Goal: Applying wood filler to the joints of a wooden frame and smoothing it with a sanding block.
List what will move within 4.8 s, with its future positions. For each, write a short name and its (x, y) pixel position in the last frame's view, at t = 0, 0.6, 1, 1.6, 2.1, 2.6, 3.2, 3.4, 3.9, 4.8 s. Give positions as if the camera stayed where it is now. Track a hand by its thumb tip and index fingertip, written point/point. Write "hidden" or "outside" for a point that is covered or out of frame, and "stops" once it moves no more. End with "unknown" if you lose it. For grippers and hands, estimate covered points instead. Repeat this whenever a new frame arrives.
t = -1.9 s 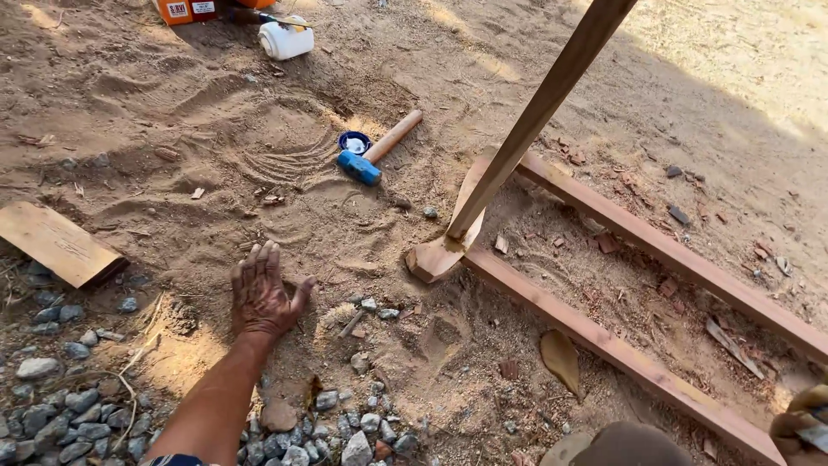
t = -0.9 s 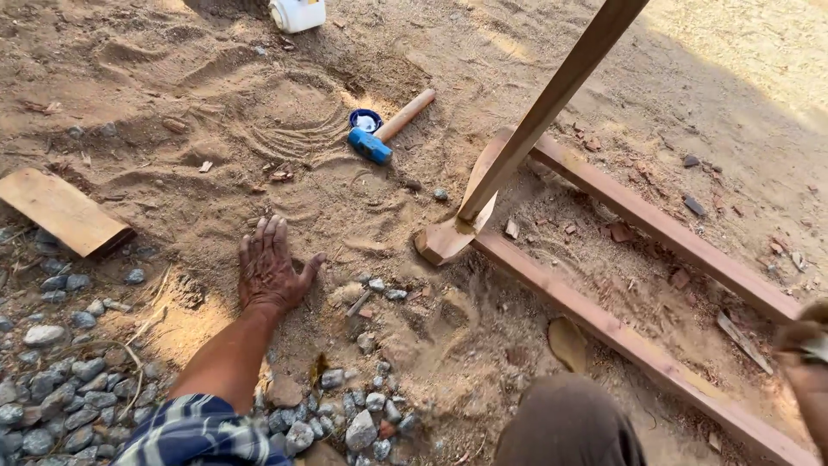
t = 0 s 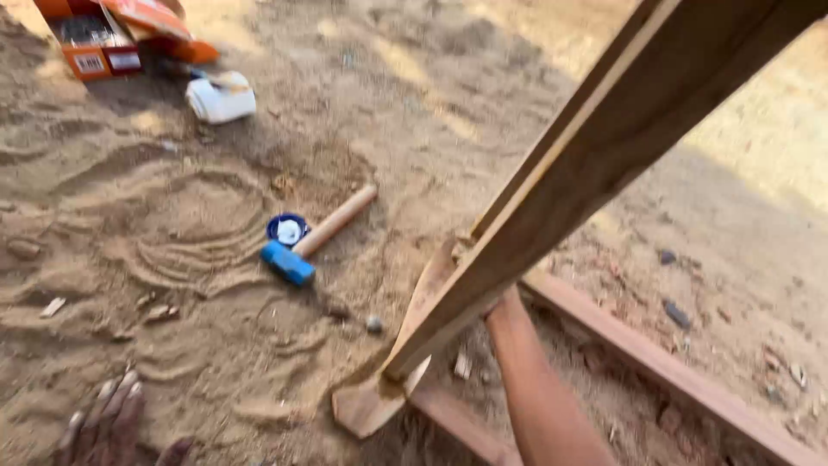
filler-stained metal putty scraper: hidden hidden (500, 262) (494, 239) (474, 239) (467, 247) (474, 242) (487, 235) (494, 257) (504, 258)
left hand: (191, 422)/(138, 372) (190, 434)/(138, 383) outside/(98, 438) outside outside outside/(71, 464) outside/(73, 460) outside/(72, 461) outside/(78, 455) outside/(74, 454)
right hand: (483, 243)/(467, 246) (488, 230)/(477, 232) (493, 246)/(490, 247) (490, 244)/(489, 241) (472, 240)/(481, 240) (456, 246)/(479, 248) (472, 241)/(489, 248) (487, 235)/(505, 252) (487, 256)/(496, 257) (498, 259)/(520, 273)

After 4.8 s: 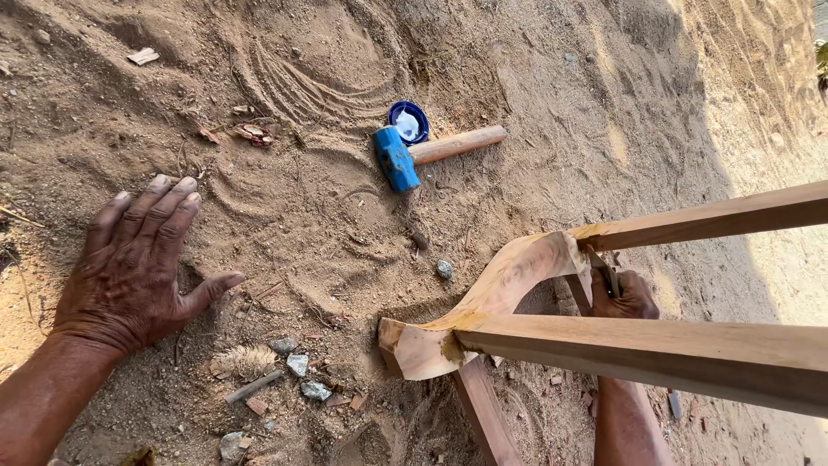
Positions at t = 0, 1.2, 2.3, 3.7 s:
filler-stained metal putty scraper: (604, 272) (612, 255) (596, 189) (635, 219)
right hand: (599, 269)/(609, 293) (607, 261)/(613, 276) (605, 207)/(593, 177) (630, 193)/(627, 191)

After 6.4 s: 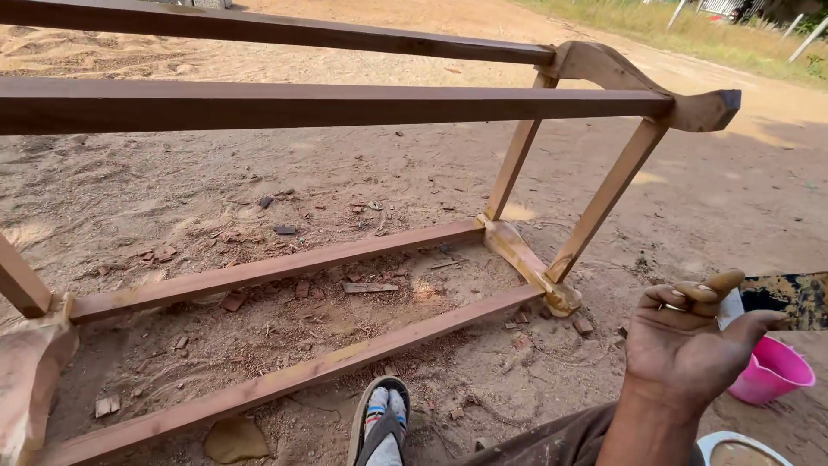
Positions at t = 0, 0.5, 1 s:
filler-stained metal putty scraper: (780, 302) (727, 310) (643, 326)
right hand: (780, 325)/(725, 288) (732, 328)/(694, 303) (649, 340)/(638, 334)

